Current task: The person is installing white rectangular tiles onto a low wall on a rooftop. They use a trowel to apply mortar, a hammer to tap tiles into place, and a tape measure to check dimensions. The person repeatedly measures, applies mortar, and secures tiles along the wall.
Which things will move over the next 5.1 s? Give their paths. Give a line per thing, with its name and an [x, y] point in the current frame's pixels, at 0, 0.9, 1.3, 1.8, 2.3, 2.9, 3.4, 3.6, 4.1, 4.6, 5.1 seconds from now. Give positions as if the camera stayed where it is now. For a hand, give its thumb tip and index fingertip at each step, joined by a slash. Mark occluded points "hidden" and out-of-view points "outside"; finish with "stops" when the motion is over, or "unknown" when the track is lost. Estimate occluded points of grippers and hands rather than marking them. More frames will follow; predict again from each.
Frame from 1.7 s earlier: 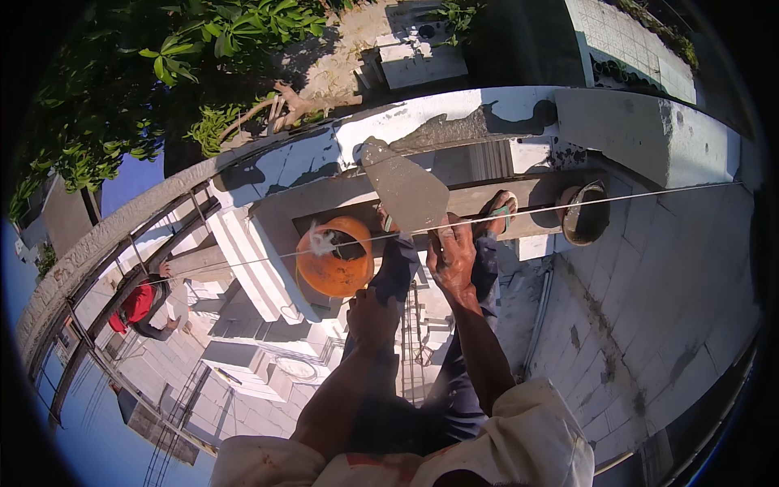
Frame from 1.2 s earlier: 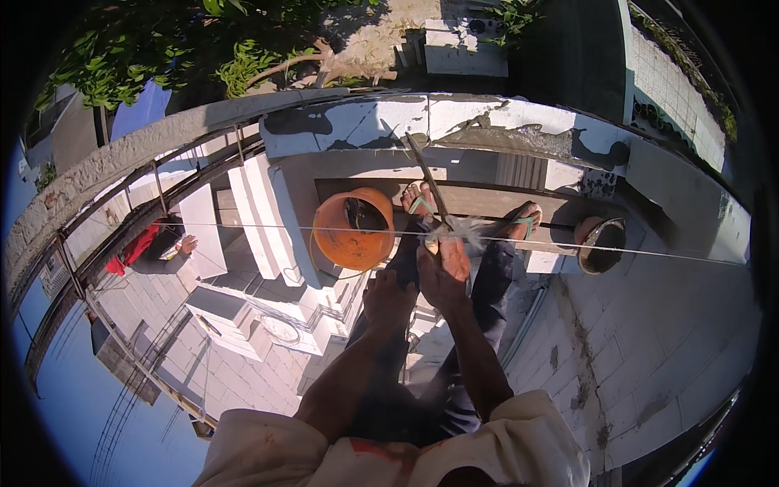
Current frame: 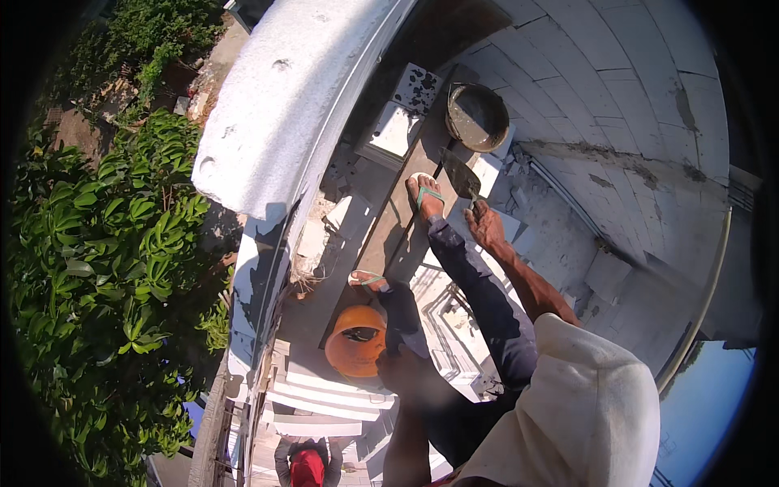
pointed mortar trowel: [463, 180] [454, 176] [301, 301] [290, 387] [350, 294] [475, 125] [474, 154] [420, 206] [288, 226] [267, 333] [487, 138]
left hand: [402, 346]/[387, 353] [405, 338]/[383, 342] [409, 343]/[395, 350] [417, 351]/[399, 355] [405, 343]/[389, 348] [397, 338]/[381, 344] [399, 333]/[382, 338] [397, 335]/[378, 340] [394, 342]/[381, 348] stops
right hand: [466, 211]/[475, 208] [471, 204]/[478, 208] [339, 341]/[342, 330] [319, 377]/[296, 375] [387, 321]/[393, 305] [475, 143]/[483, 144] [491, 181]/[496, 188] [456, 236]/[457, 238] [365, 244]/[318, 215] [326, 351]/[320, 332] [504, 159]/[508, 162]

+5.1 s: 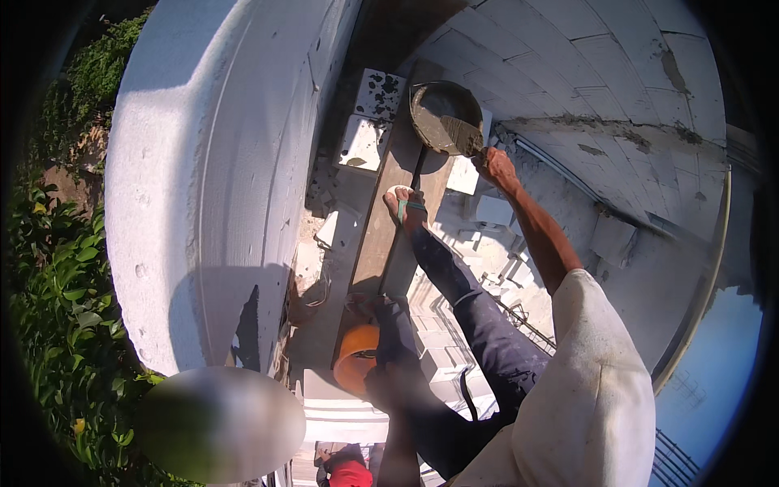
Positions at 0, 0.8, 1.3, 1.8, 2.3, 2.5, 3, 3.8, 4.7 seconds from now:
pointed mortar trowel: [456, 136] [440, 139] [346, 296] [279, 297] [288, 315] [242, 361] [439, 141] [417, 147] hidden
white rectangular block: [341, 397] [341, 397] [341, 397] [341, 397] [341, 397] [341, 397] [341, 397] [341, 397] [362, 387]
left hand: [389, 364]/[377, 370] [394, 356]/[381, 363] [393, 354]/[378, 359] [394, 354]/[380, 360] [393, 354]/[380, 362] [400, 352]/[384, 360] [398, 342]/[381, 350] [431, 372]/[421, 372] [432, 365]/[431, 365]
right hand: [479, 157]/[483, 158] [455, 160]/[458, 158] [399, 311]/[421, 303] [329, 310]/[347, 323] [364, 337]/[379, 345] [311, 322]/[334, 325] [462, 158]/[465, 166] [437, 208]/[416, 187] [355, 382]/[358, 395]

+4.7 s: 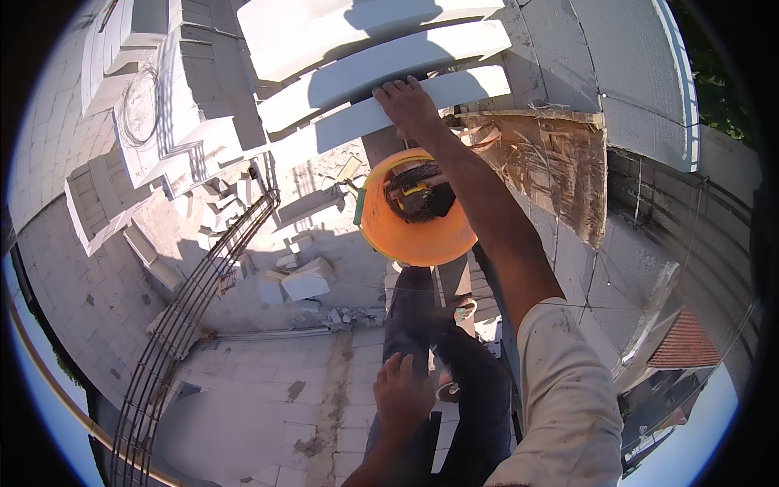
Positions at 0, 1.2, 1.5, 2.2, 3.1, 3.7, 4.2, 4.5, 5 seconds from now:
white rectangular block: [383, 116] [440, 160] [509, 236] [572, 426] [678, 428] [684, 415] [678, 368] [668, 355] [665, 359]
left hand: [429, 381]/[409, 357] [428, 362]/[415, 347] [432, 363]/[419, 346] [532, 424]/[524, 409] [644, 400]/[639, 390] [655, 395]/[639, 362] [658, 375]/[632, 340] [649, 347]/[623, 326] [644, 342]/[616, 319]
right hand: [401, 120]/[381, 92] [488, 214]/[509, 166] [519, 307]/[556, 271] [542, 478]/[577, 457] [640, 477]/[671, 457] [650, 460]/[681, 434] [638, 423]/[672, 394] [632, 412]/[666, 383] [625, 412]/[658, 382]

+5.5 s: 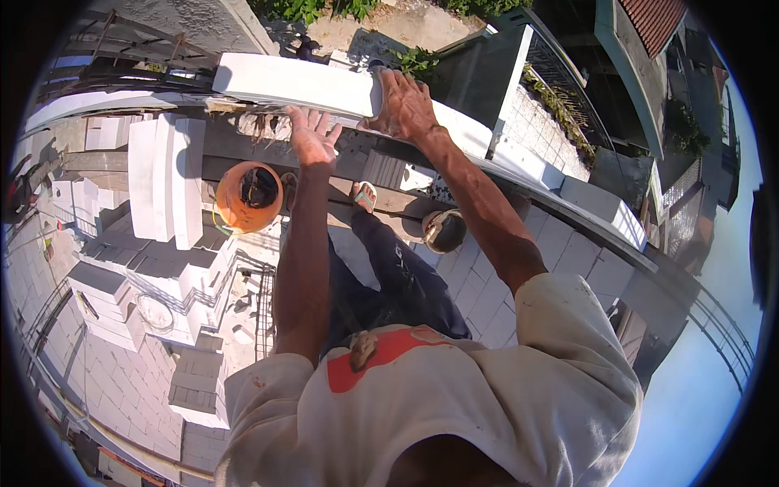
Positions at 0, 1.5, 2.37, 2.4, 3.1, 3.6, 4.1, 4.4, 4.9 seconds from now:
white rectangular block: [341, 95] [353, 100] [383, 108] [383, 108] [383, 108] [383, 108] [383, 108] [371, 109] [372, 105]
claw hammer with wooden handle: hidden hidden [600, 345] [600, 345] [599, 325] [601, 322] [602, 326] [577, 214] [514, 125]
left hand: [287, 108]/[306, 106] [329, 78]/[318, 80] [290, 220]/[286, 220] [290, 217]/[285, 215] [358, 224]/[349, 218] [337, 257]/[326, 256] [281, 118]/[267, 126] [321, 72]/[298, 83] [322, 78]/[307, 83]
right hand: [367, 124]/[380, 70] [447, 126]/[435, 93] [404, 301]/[402, 294] [406, 303]/[403, 297] [575, 333]/[588, 339] [584, 332]/[586, 334] [581, 313]/[570, 312] [555, 219]/[563, 199] [511, 121]/[501, 113]

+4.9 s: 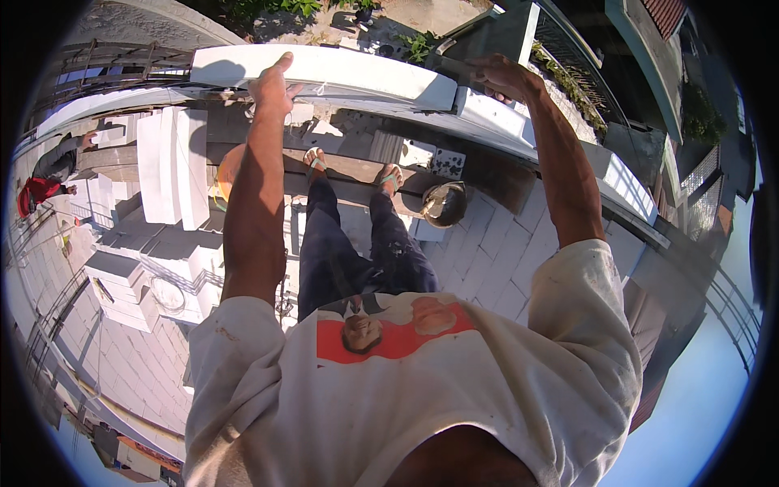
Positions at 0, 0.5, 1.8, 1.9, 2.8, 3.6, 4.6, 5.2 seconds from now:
white rectangular block: [329, 73] [316, 73] [299, 71] [293, 72] [298, 64] [320, 70] [325, 75] [355, 72]
claw hammer with wooden handle: [469, 71] [453, 67] [242, 118] [235, 126] [215, 63] [259, 107] [425, 161] [474, 61]
left hand: [290, 56]/[281, 64] [301, 55]/[285, 67] [240, 60]/[242, 62] [239, 62]/[241, 62] [293, 64]/[293, 64] [291, 69]/[275, 78] [193, 69]/[194, 77] [202, 70]/[202, 75]
right hand: [478, 74]/[469, 68] [471, 72]/[466, 66] [288, 140]/[304, 131] [294, 150]/[314, 147] [267, 76]/[285, 77] [330, 157]/[345, 155] [367, 197]/[383, 169] [446, 111]/[468, 91]

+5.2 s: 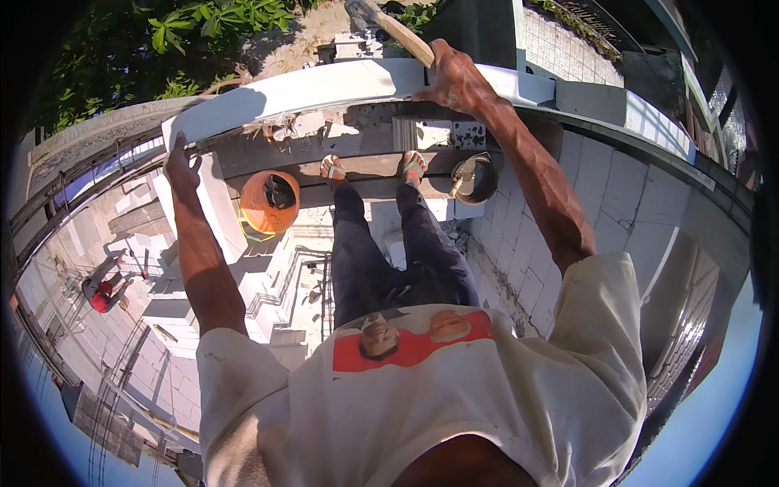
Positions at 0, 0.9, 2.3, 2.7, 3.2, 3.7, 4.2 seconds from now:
claw hammer with wooden handle: [402, 34] [378, 61] [377, 61] [390, 54] [475, 69] [469, 96] [460, 99]
left hand: [179, 134]/[183, 137] [180, 136]/[182, 137] [195, 136]/[190, 143] [182, 125]/[192, 136] [324, 68]/[310, 54] [347, 83]/[324, 68] [351, 84]/[327, 67]
right hand: [419, 93]/[436, 63] [421, 84]/[412, 60] [421, 82]/[416, 61] [423, 89]/[423, 58] [482, 107]/[497, 102] [475, 128]/[491, 126] [478, 129]/[493, 122]

